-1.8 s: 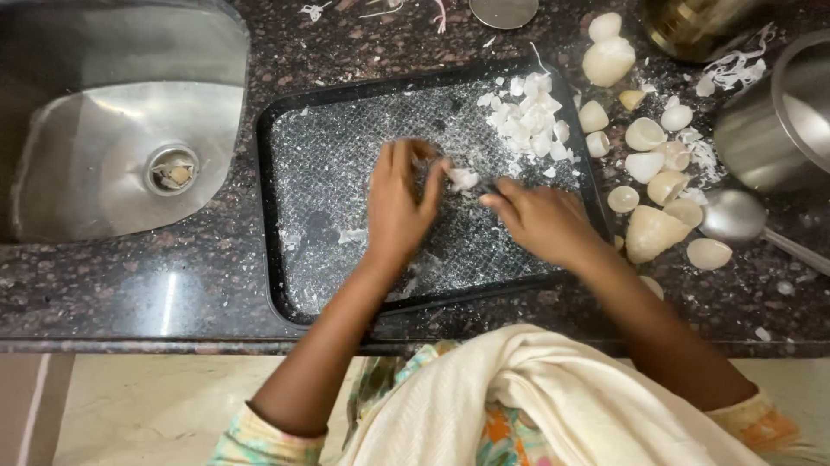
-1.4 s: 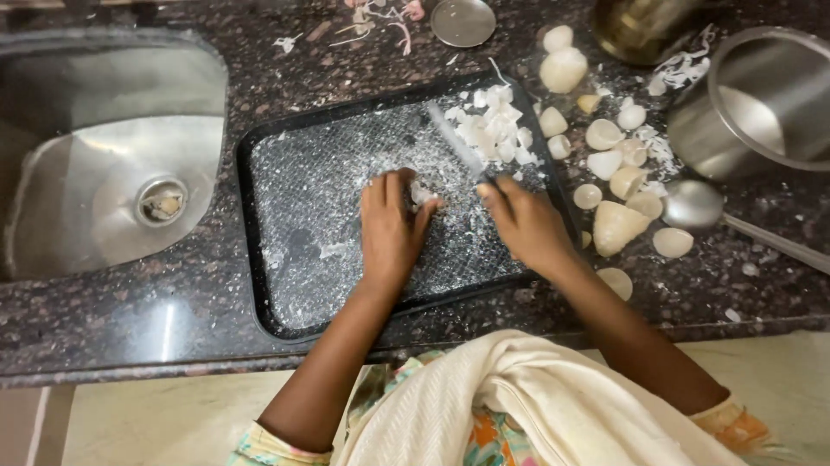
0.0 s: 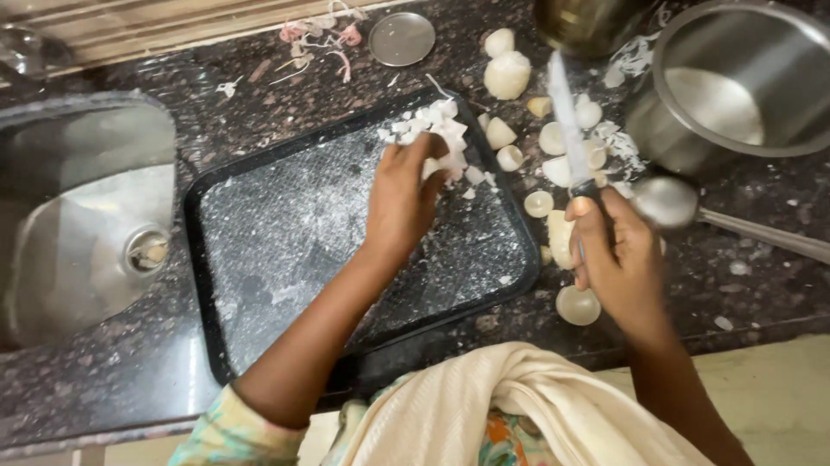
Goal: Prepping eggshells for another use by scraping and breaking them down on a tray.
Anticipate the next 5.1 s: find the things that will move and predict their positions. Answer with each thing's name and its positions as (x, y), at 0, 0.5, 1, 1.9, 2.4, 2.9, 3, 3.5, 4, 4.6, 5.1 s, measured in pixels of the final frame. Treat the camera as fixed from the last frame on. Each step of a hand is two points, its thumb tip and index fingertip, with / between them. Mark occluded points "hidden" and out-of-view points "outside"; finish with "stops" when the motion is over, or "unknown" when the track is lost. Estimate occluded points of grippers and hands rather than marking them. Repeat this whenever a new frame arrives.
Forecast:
kitchen knife with dark handle: (577, 166) (411, 229) (397, 231) (405, 231) (420, 234) (411, 240) (425, 228) (441, 239) (428, 237) (388, 241) (381, 249)
small white shell fragment: (433, 166) (376, 221) (375, 223) (380, 225) (385, 225) (394, 224) hidden hidden hidden hidden hidden
small white shell chip: hidden hidden hidden hidden hidden hidden hidden hidden hidden (299, 253) (290, 269)
left hand: (447, 177)/(441, 153) (370, 228)/(357, 222) (375, 235)/(362, 232) (377, 236)/(365, 235) (367, 228)/(353, 223) (329, 230)/(323, 212) (334, 229)/(331, 213) (439, 181)/(447, 176) (405, 190)/(407, 173) (348, 235)/(338, 228) (308, 170)/(317, 156)
right hand: (580, 201)/(570, 224) (421, 252)/(434, 228) (410, 258)/(426, 237) (413, 255)/(437, 248) (433, 260)/(453, 248) (427, 259)/(448, 246) (442, 249)/(465, 243) (444, 250)/(467, 242) (435, 255)/(459, 247) (397, 266)/(420, 252) (393, 271)/(418, 268)

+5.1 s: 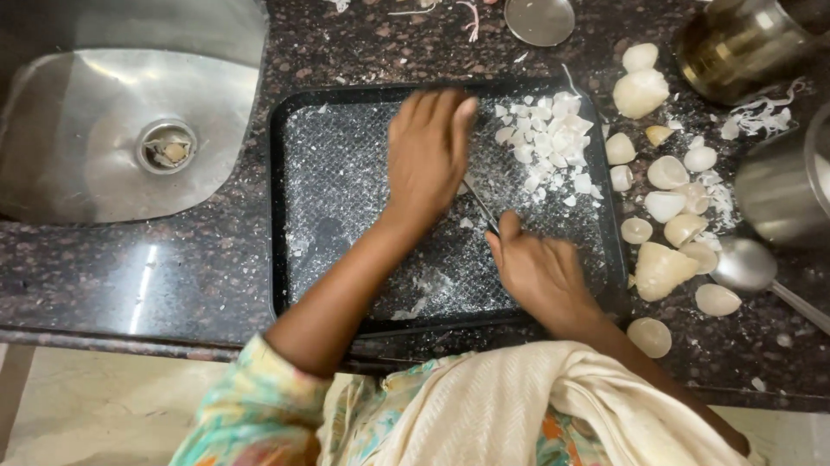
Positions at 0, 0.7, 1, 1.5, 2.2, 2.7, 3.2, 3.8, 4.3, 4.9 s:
kitchen knife with dark handle: (482, 210) (491, 212) (477, 255) (557, 201) (646, 220) (770, 238) (805, 244) outside outside (813, 273)
beige half shell: (694, 197) (694, 197) (694, 197) (694, 197) (694, 197) (694, 197) (695, 180) (686, 182) stops
left hand: (466, 105)/(459, 95) (510, 99)/(512, 55) (361, 57)/(404, 18) (420, 54)/(430, 26) (573, 127)/(568, 150) (741, 183)/(757, 176) (736, 208)/(766, 152) (701, 199)/(735, 196) (758, 254)/(778, 247) (653, 133)/(664, 99)
right hand: (490, 234)/(513, 239) (498, 240)/(523, 240) (502, 279)/(522, 274) (564, 226)/(584, 227) (654, 252)/(652, 256) (762, 280)/(767, 277) (788, 274)/(797, 271) (824, 289)/outside outside (799, 306)/(809, 308)

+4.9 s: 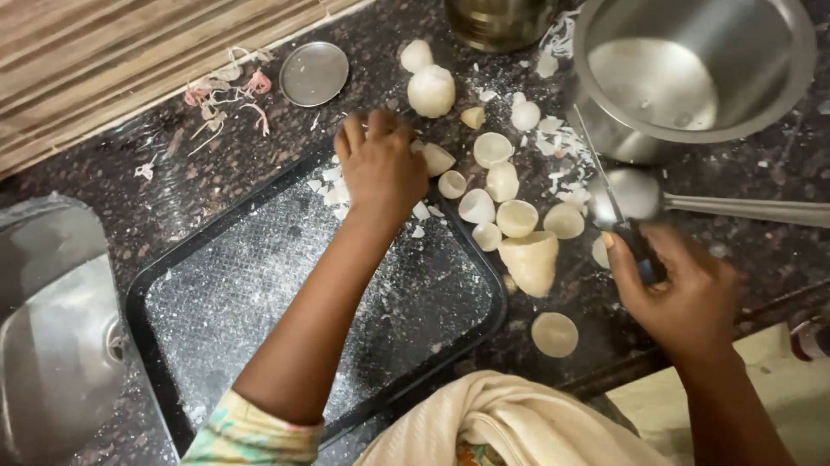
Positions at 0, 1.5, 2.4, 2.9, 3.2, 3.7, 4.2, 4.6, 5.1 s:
kitchen knife with dark handle: (612, 201) (370, 273) (353, 277) (350, 277) (359, 277) (345, 297) (338, 302) (346, 274) (343, 283)
small rounded off-white shell piece: hidden (285, 290) (285, 288) (218, 335) (218, 335) (218, 335) (218, 335) (218, 335) (253, 316)
left hand: (417, 147)/(409, 115) (329, 272)/(302, 259) (324, 280)/(292, 272) (255, 224)/(258, 210) (351, 172)/(348, 139) (335, 206)/(330, 165) (310, 208)/(301, 166) (267, 264)/(273, 254) (323, 289)/(303, 284)
right hand: (616, 239)/(628, 234) (377, 298)/(402, 274) (357, 297)/(375, 276) (361, 298)/(386, 290) (373, 302)/(399, 289) (366, 320)/(391, 308) (362, 325)/(390, 316) (362, 292)/(382, 279) (354, 298)/(378, 287)

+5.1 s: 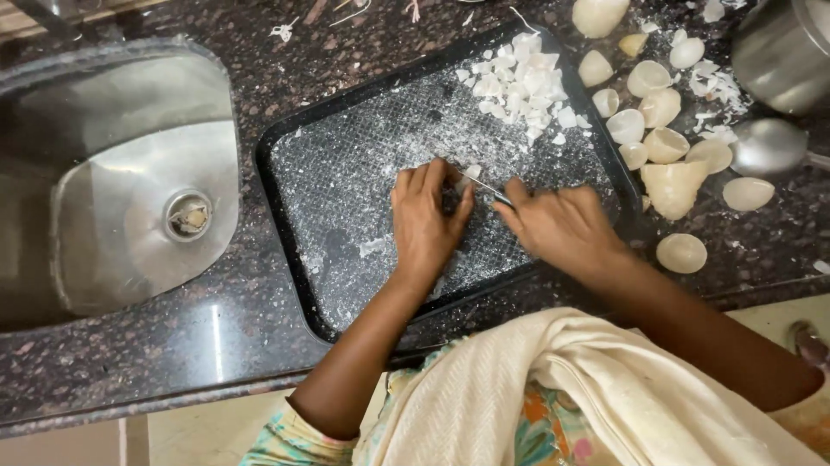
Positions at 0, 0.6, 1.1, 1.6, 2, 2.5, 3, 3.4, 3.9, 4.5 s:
kitchen knife with dark handle: (488, 189) (501, 166) (489, 187) (485, 192) (483, 191) (489, 195) (486, 190) (491, 192) (502, 167) (494, 186)
left hand: (473, 189)/(453, 180) (472, 190)/(451, 182) (470, 187)/(449, 183) (474, 189)/(450, 185) (463, 78)/(457, 51) (512, 90)/(509, 43) (494, 77)/(490, 28) (481, 170)/(457, 168) (473, 183)/(454, 180) (468, 185)/(453, 183)
right hand: (499, 207)/(523, 201) (517, 193)/(540, 191) (496, 209)/(522, 206) (495, 214)/(521, 212) (495, 218)/(523, 215) (498, 222)/(528, 220) (496, 214)/(529, 222) (495, 210)/(520, 208) (517, 188)/(544, 184) (504, 210)/(530, 208)

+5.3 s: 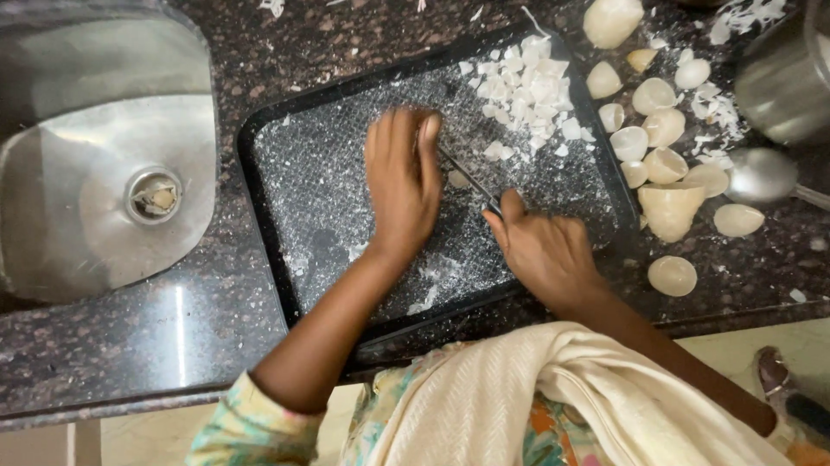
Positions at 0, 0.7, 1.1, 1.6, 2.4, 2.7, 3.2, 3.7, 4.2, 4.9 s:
kitchen knife with dark handle: (477, 188) (484, 194) (482, 193) (485, 202) (704, 170) (781, 174) outside (677, 181) (556, 185) (507, 200)
small translucent cream shell cup: (633, 173) (633, 173) (633, 173) (633, 173) (633, 173) (633, 173) (651, 187) (541, 186) (498, 159) (466, 200)
left hand: (432, 122)/(432, 122) (509, 72)/(488, 12) (499, 64)/(484, 17) (465, 195)/(447, 183) (554, 149)/(550, 134) (630, 149)/(641, 140) (687, 192)/(683, 175) (567, 197)/(568, 170) (516, 191)/(486, 171) (464, 211)/(468, 192)
right hand: (486, 217)/(516, 221) (490, 224)/(524, 228) (493, 223)/(526, 228) (494, 223)/(520, 222) (713, 209)/(692, 241) (783, 204)/(747, 236) outside/(813, 231) (701, 238)/(684, 231) (569, 220)/(575, 204) (518, 240)/(529, 221)

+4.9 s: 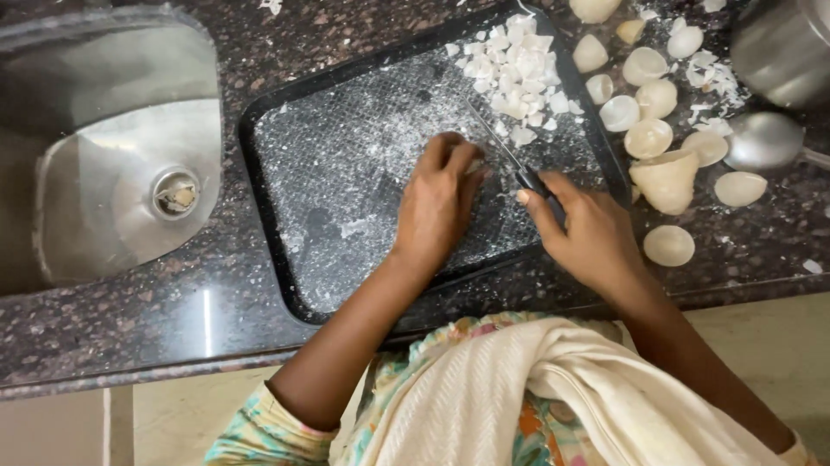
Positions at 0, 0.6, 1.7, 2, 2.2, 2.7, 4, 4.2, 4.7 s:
kitchen knife with dark handle: (515, 162) (480, 170) (457, 181) stops
small translucent cream shell cup: (475, 166) (442, 166) (432, 174) stops
left hand: (472, 174)/(476, 154) (436, 176)/(420, 150) (431, 186)/(406, 157) (410, 165)/(400, 149) (410, 90)/(406, 78) (453, 87)/(466, 52) (450, 76)/(464, 39) (462, 68)/(464, 39) (441, 79)/(462, 44)
right hand: (526, 199)/(538, 183) (496, 196)/(508, 188) (476, 209)/(486, 198) (471, 211)/(493, 205) (471, 212)/(497, 207) (469, 219)/(497, 212) (479, 221)/(510, 211) (474, 217)/(505, 208) (468, 214)/(501, 215)

